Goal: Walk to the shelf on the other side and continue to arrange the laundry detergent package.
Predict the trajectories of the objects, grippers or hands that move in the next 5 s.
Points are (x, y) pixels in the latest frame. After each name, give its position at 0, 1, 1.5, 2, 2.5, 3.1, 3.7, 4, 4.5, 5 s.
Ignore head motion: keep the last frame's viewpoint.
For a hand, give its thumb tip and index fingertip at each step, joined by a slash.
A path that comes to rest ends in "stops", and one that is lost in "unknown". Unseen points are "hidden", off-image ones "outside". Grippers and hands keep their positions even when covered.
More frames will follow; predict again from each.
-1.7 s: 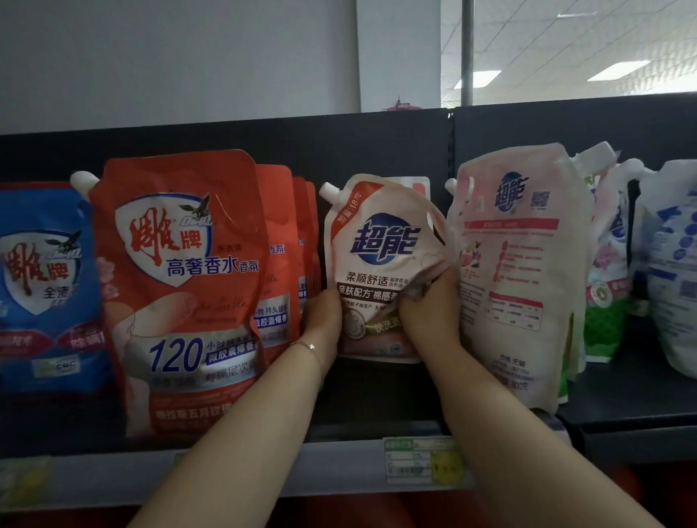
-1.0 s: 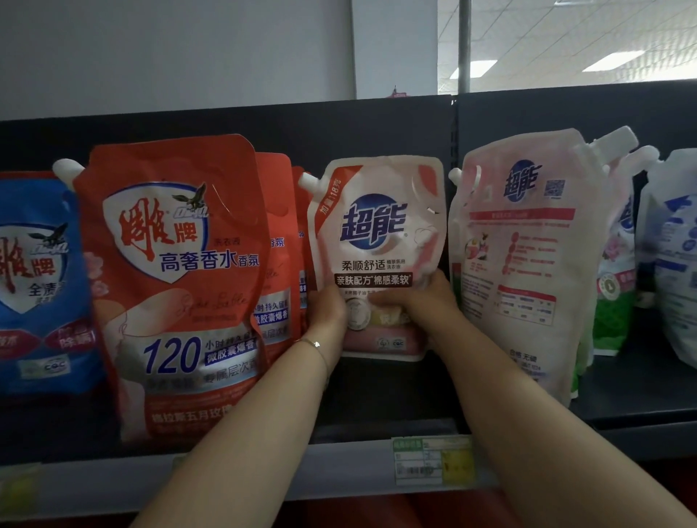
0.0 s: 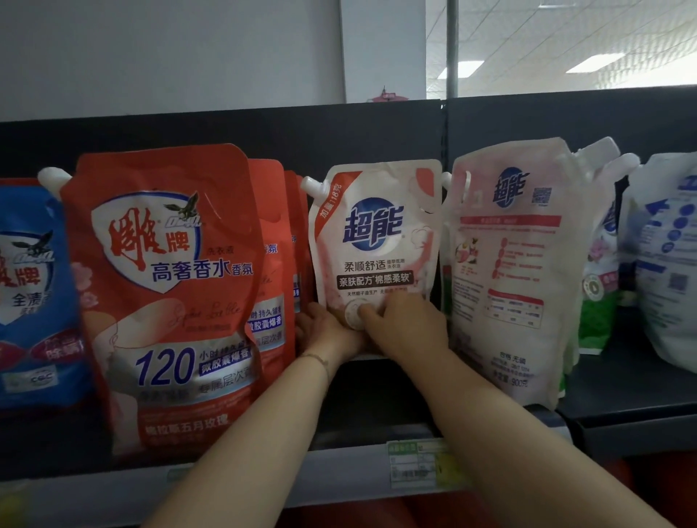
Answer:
pink and white detergent pouch: hidden hidden hidden (564, 270) (574, 255) (611, 247) outside outside outside (455, 256)
pink and white detergent pouch: (514, 267) (514, 267) (514, 267) (512, 264) (512, 260) (510, 256) (552, 260) (554, 267) stops
left hand: (375, 323)/(311, 304) (387, 326)/(326, 293) (535, 364)/(469, 310) (569, 372)/(472, 296) (573, 352)/(473, 289) (534, 326)/(489, 284) (570, 304)/(563, 325) (694, 318)/outside (624, 303)/outside (366, 281)/(411, 301)
right hand: (364, 302)/(381, 318) (386, 327)/(385, 327) (531, 331)/(569, 376) (558, 311)/(573, 341) (576, 277)/(558, 314) (670, 237)/(663, 301) outside outside unknown

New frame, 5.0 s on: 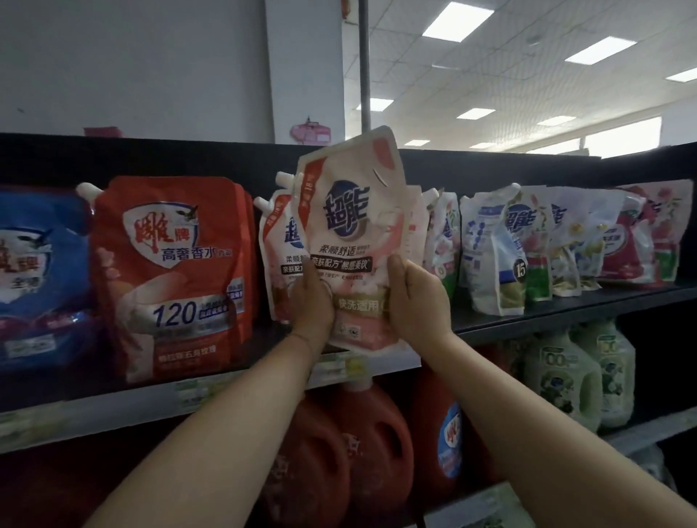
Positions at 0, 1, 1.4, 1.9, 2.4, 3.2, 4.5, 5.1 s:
pink and white detergent pouch: (351, 242) (318, 263) (315, 263) (309, 261) (307, 258) (313, 250) stops
pink and white detergent pouch: (415, 234) (415, 234) (415, 234) (415, 234) (415, 234) (410, 248) (301, 258) (301, 258)
green and white rose detergent pouch: (367, 244) (367, 244) (367, 244) (367, 244) (367, 244) (367, 244) (408, 247) (413, 244)
green and white rose detergent pouch: hidden hidden (421, 277) (421, 277) (421, 277) (421, 277) (445, 246) (450, 247)
left hand: (306, 259)/(331, 270) (315, 298)/(293, 296) (320, 297)/(281, 300) (311, 297)/(301, 316) (314, 308)/(288, 306) (379, 317)/(366, 292) (397, 297)/(371, 270) (400, 285)/(369, 261)
right hand: (393, 253)/(394, 291) (343, 299)/(356, 279) (322, 299)/(348, 283) (317, 313)/(322, 317) (317, 323)/(310, 312) (376, 300)/(385, 305) (426, 277)/(432, 292) (431, 286)/(442, 300)

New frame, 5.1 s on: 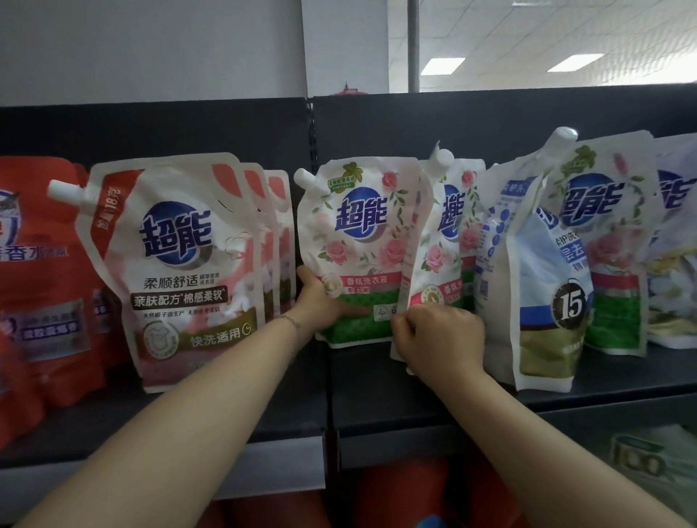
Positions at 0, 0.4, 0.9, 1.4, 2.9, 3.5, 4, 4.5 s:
green and white rose detergent pouch: (357, 250) (353, 251) (250, 231) (250, 231) hidden hidden hidden hidden
green and white rose detergent pouch: (431, 256) (428, 257) (392, 255) (379, 258) (371, 258) (377, 259) stops
blue, white and gold detergent pouch: (534, 267) (534, 267) (534, 267) (534, 267) (534, 267) (525, 262) (501, 264) (498, 262)
left hand: (365, 308)/(326, 269) (366, 322)/(318, 286) (348, 275)/(355, 288) (325, 289)/(317, 235) (366, 336)/(358, 299) (573, 363)/(478, 292) (568, 346)/(490, 292) (555, 347)/(488, 296)
right hand: (401, 318)/(414, 346) (394, 312)/(410, 344) (342, 335)/(353, 335) (323, 344)/(347, 361) (404, 348)/(392, 307) (562, 327)/(582, 336) (597, 327)/(614, 340) (600, 314)/(632, 333)

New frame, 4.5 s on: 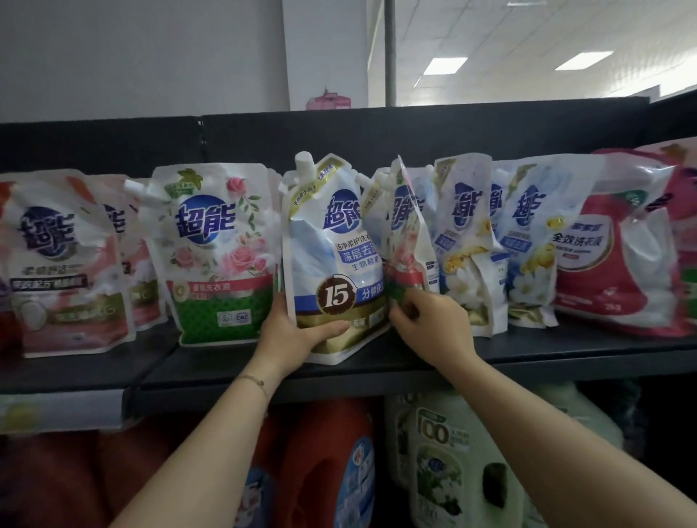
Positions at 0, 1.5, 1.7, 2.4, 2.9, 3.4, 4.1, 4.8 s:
blue, white and gold detergent pouch: (335, 259) (330, 262) (320, 265) (245, 271) (240, 263) (242, 267) (243, 263) (242, 261)
green and white rose detergent pouch: (409, 245) (407, 252) (401, 254) (357, 253) (331, 245) (333, 240) (340, 239) (342, 236)
left hand: (346, 330)/(312, 287) (340, 334)/(301, 290) (328, 344)/(291, 298) (236, 358)/(219, 317) (227, 353)/(235, 301) (310, 352)/(313, 321) (304, 355)/(311, 326) (305, 356)/(312, 330)
right hand: (393, 304)/(413, 320) (406, 294)/(421, 292) (404, 297)/(411, 299) (360, 307)/(359, 292) (342, 301)/(350, 245) (340, 315)/(322, 254) (314, 312)/(304, 268) (316, 317)/(302, 269)

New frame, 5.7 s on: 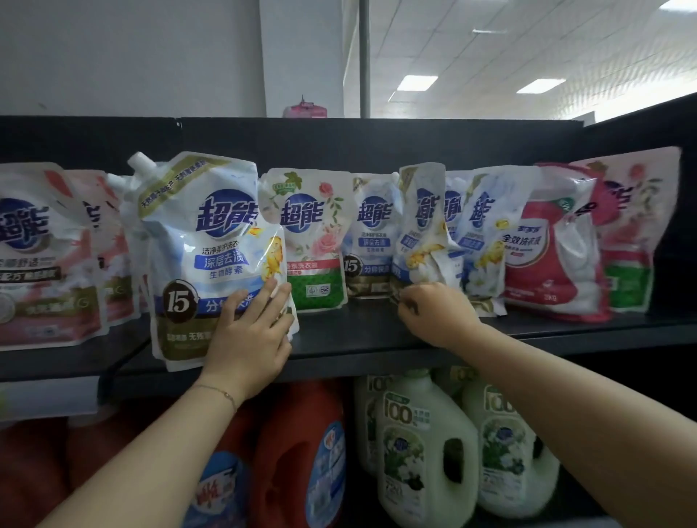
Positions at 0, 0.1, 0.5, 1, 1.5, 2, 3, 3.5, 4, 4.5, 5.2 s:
blue, white and gold detergent pouch: (426, 242) (427, 242) (425, 244) (424, 245) (424, 246) (417, 245) stops
left hand: (283, 333)/(281, 321) (286, 325)/(282, 323) (370, 317)/(370, 300) (387, 308)/(360, 300) (406, 305)/(360, 293) (428, 288)/(359, 275) (422, 300)/(359, 277) (423, 304)/(362, 284) (347, 256)/(334, 272) (414, 288)/(361, 279) (427, 310)/(351, 260)
right hand: (400, 301)/(410, 311) (418, 295)/(430, 307) (420, 288)/(465, 271) (416, 285)/(451, 267) (429, 295)/(435, 279) (428, 301)/(421, 283) (434, 264)/(429, 259) (422, 264)/(432, 262) (428, 266)/(428, 270) (431, 266)/(429, 264) (471, 248)/(444, 267)

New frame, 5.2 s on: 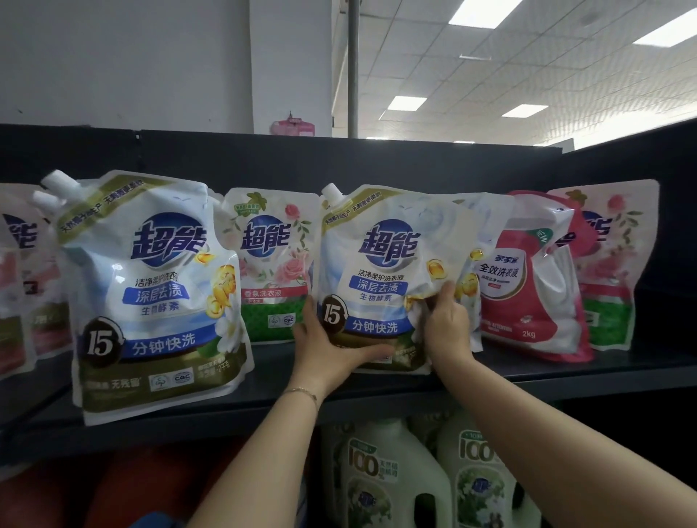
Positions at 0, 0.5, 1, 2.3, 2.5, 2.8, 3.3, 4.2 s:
blue, white and gold detergent pouch: (386, 278) (375, 271) (376, 273) (361, 265) (363, 263) (365, 265) (363, 266) (352, 269)
left hand: (394, 351)/(316, 290) (391, 338)/(310, 287) (391, 338)/(301, 299) (363, 347)/(328, 300) (367, 349)/(333, 303) (368, 353)/(337, 307) (291, 372)/(292, 339) (121, 381)/(88, 350)
right hand: (445, 280)/(416, 301) (440, 243)/(440, 278) (414, 290)/(428, 246) (345, 340)/(337, 288) (344, 328)/(348, 293) (357, 335)/(335, 290) (307, 353)/(289, 318) (172, 359)/(216, 323)

